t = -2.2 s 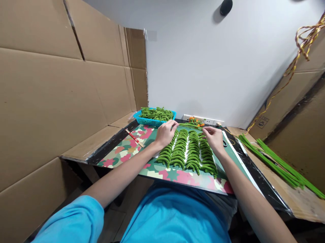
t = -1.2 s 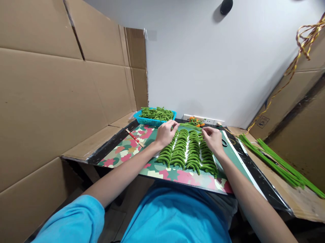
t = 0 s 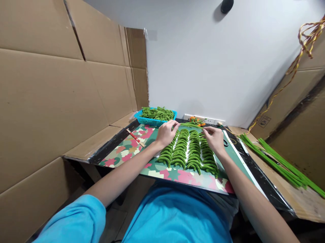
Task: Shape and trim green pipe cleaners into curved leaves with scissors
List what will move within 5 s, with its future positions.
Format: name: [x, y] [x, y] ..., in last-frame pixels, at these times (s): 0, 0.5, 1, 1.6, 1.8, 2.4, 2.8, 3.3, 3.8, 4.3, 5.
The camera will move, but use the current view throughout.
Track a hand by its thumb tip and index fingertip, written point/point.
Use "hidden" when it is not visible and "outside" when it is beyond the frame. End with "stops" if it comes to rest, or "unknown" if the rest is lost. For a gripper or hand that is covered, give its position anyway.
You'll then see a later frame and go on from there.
right hand: [203, 129]/[200, 129] [203, 130]/[200, 130] [203, 130]/[200, 131] [202, 130]/[199, 131] [201, 130]/[199, 131] [199, 130]/[199, 132] [197, 131]/[198, 132] stops

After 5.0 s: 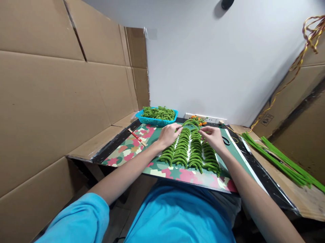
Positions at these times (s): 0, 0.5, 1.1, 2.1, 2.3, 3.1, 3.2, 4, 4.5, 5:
green pipe cleaner: [191, 120] [192, 120] [193, 121] [195, 123] [195, 124] [196, 127] [196, 126] [196, 126] [195, 124] [194, 123]
left hand: [182, 128]/[183, 127] [182, 128]/[184, 129] [184, 130]/[185, 131] [186, 132]/[187, 134] [186, 133]/[188, 135] [190, 137]/[189, 136] [189, 136]/[189, 136] [188, 135]/[188, 132] [187, 131]/[187, 129] [186, 129]/[185, 132]
right hand: [197, 131]/[199, 132] [195, 133]/[197, 134] [192, 137]/[194, 136] [191, 139]/[193, 139] [190, 140]/[191, 139] [190, 141]/[189, 139] [190, 140]/[189, 139] [190, 141]/[191, 139] stops

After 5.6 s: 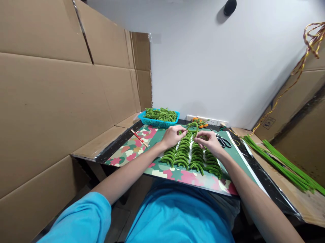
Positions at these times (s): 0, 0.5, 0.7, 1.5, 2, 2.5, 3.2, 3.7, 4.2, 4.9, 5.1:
left hand: [187, 131]/[188, 133] [187, 133]/[186, 136] [187, 132]/[186, 133] [185, 128]/[185, 121] [187, 129]/[187, 131] [188, 132]/[188, 132] [188, 132]/[188, 132] [188, 133]/[188, 135] stops
right hand: [193, 139]/[195, 141] [195, 137]/[197, 139] [194, 139]/[196, 141] [193, 141]/[196, 143] [194, 140]/[196, 142] [194, 139]/[196, 141] [194, 139]/[193, 137] [195, 137]/[193, 134] [195, 136]/[194, 135] stops

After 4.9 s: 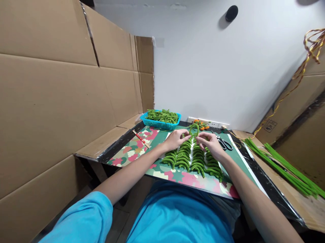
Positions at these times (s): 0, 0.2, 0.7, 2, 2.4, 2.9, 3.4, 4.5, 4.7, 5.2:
green pipe cleaner: [195, 124] [195, 123] [196, 124] [195, 126] [194, 125] [193, 127] [192, 126] [198, 133] [198, 133] [200, 132]
black-handled scissors: [223, 142] [223, 142] [223, 142] [222, 137] [223, 133] [231, 126] [235, 126] [208, 128] [209, 127] [206, 127]
left hand: [192, 136]/[189, 138] [191, 135]/[189, 137] [187, 131]/[187, 133] [186, 131]/[185, 133] [185, 130]/[186, 133] [186, 133]/[186, 134] [186, 130]/[187, 131] [190, 136]/[191, 137] stops
right hand: [196, 138]/[197, 139] [197, 137]/[197, 138] [207, 128]/[204, 128] [223, 139]/[229, 133] [223, 136]/[230, 132] [226, 127]/[235, 126] [231, 123]/[233, 124] [206, 131]/[206, 128] [205, 131]/[207, 127] [202, 134]/[205, 128]

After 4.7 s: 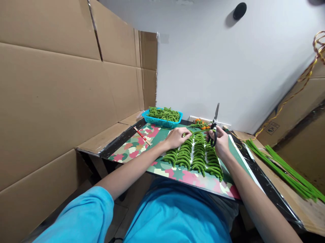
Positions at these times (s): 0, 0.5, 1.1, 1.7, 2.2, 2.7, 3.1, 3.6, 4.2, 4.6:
green pipe cleaner: [200, 132] [202, 131] [200, 133] [199, 137] [199, 138] [199, 139] [198, 136] [192, 131] stops
black-handled scissors: [214, 126] [211, 126] [209, 129] [214, 128] [218, 130] [218, 130] [216, 131] [217, 129] [213, 130] [206, 131]
left hand: [191, 135]/[192, 136] [192, 134]/[192, 136] [193, 136]/[194, 137] [193, 139]/[193, 142] [193, 141]/[191, 144] [192, 140]/[190, 144] [192, 137]/[191, 139] [188, 125]/[187, 130] stops
right hand: [208, 131]/[209, 126] [204, 133]/[207, 127] [206, 133]/[202, 127] [206, 133]/[206, 128] [214, 129]/[211, 127] [217, 126]/[212, 128] [215, 125]/[209, 129] [216, 125]/[210, 128] [207, 128]/[205, 129] [200, 135]/[199, 132]

